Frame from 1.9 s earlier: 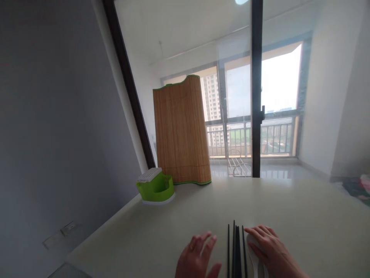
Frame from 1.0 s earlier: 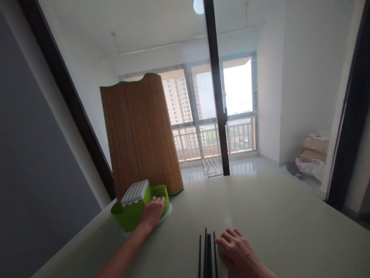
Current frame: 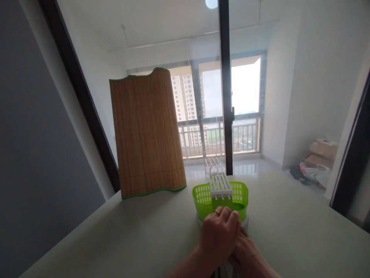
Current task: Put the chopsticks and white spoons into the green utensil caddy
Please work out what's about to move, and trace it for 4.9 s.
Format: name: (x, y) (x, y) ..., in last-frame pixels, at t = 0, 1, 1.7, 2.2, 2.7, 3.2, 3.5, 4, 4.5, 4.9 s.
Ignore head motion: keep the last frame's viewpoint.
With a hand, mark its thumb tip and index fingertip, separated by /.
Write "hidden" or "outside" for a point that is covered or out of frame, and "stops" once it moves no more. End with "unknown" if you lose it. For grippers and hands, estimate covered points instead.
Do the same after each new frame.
pair of black chopsticks: hidden (205, 258) (168, 270) (184, 221) (180, 195) (205, 182) (208, 184) stops
pair of black chopsticks: (211, 258) (211, 258) (211, 258) (211, 258) (211, 258) (211, 258) (211, 258) (211, 258) (205, 262) (174, 264)
left hand: (235, 221)/(236, 219) (204, 264)/(201, 262) (184, 252)/(190, 250) (185, 217)/(188, 214) (179, 193)/(181, 190) (205, 176)/(206, 176) (208, 182)/(208, 180) (202, 221)/(201, 225) (203, 256)/(203, 252) (190, 245)/(196, 243)
right hand: (227, 249)/(220, 244) outside outside (216, 265)/(214, 272) (216, 262)/(216, 272) (217, 257)/(218, 265) (214, 256)/(218, 264) (216, 270)/(218, 273) (217, 268)/(221, 274) (217, 267)/(221, 273)

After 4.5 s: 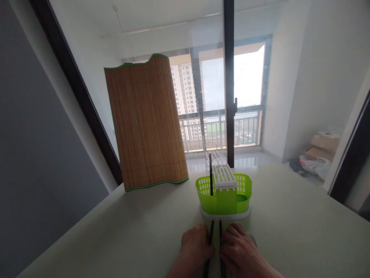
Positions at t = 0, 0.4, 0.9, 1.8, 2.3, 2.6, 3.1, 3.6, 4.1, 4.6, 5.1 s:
pair of black chopsticks: (209, 249) (179, 251) (195, 210) (202, 170) (208, 175) stops
pair of black chopsticks: (221, 249) (221, 249) (221, 249) (221, 249) (221, 249) (221, 249) (216, 251) (203, 232) (189, 211) (202, 215) (191, 158)
left hand: (206, 244)/(207, 240) (194, 234)/(199, 232) (195, 205)/(196, 202) (202, 161)/(202, 160) (210, 168)/(209, 169) (209, 168)/(206, 165) (214, 237)/(210, 241) unknown
right hand: (221, 254)/(225, 260) (221, 254)/(225, 259) (220, 253)/(224, 256) (218, 251)/(223, 252) (216, 248)/(222, 251) (219, 254)/(221, 253) (221, 262)/(221, 263) (223, 254)/(224, 260) stops

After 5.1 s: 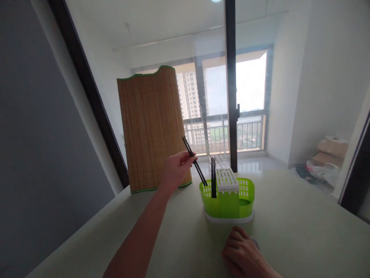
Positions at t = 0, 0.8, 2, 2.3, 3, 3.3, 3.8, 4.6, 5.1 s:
pair of black chopsticks: (195, 161) (210, 178) stops
white spoon: hidden hidden (210, 225) (205, 213) (206, 184) stops
white spoon: hidden hidden (248, 259) (248, 259) (248, 259) (248, 259) (248, 259) (218, 212) (206, 175)
left hand: (197, 160)/(197, 158) (210, 174)/(211, 173) (204, 210)/(203, 214) (197, 203)/(196, 203) (204, 176)/(202, 178) (203, 176)/(201, 176) (229, 226)/(228, 222) (212, 201)/(210, 204) (199, 167)/(197, 169)
right hand: (226, 256)/(228, 263) (225, 250)/(229, 257) (235, 233)/(232, 235) (234, 233)/(232, 237) (234, 235)/(230, 238) (233, 235)/(230, 238) (250, 222)/(249, 226) (246, 225)/(246, 232) (246, 226)/(245, 231)

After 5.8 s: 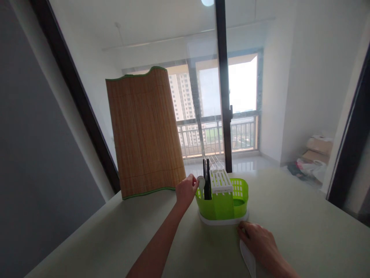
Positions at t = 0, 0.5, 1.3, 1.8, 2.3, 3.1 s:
white spoon: (249, 259) (249, 259) (236, 255) (226, 239) (202, 180) (201, 185)
left hand: (197, 181)/(195, 184) (236, 249)/(235, 244) (227, 234)/(228, 238) (216, 226)/(220, 219) (198, 171)/(198, 166) (202, 190)/(199, 182)
right hand: (241, 228)/(240, 234) (238, 229)/(240, 239) (231, 228)/(233, 244) (224, 245)/(235, 255) (228, 245)/(225, 250) (228, 251)/(228, 257)

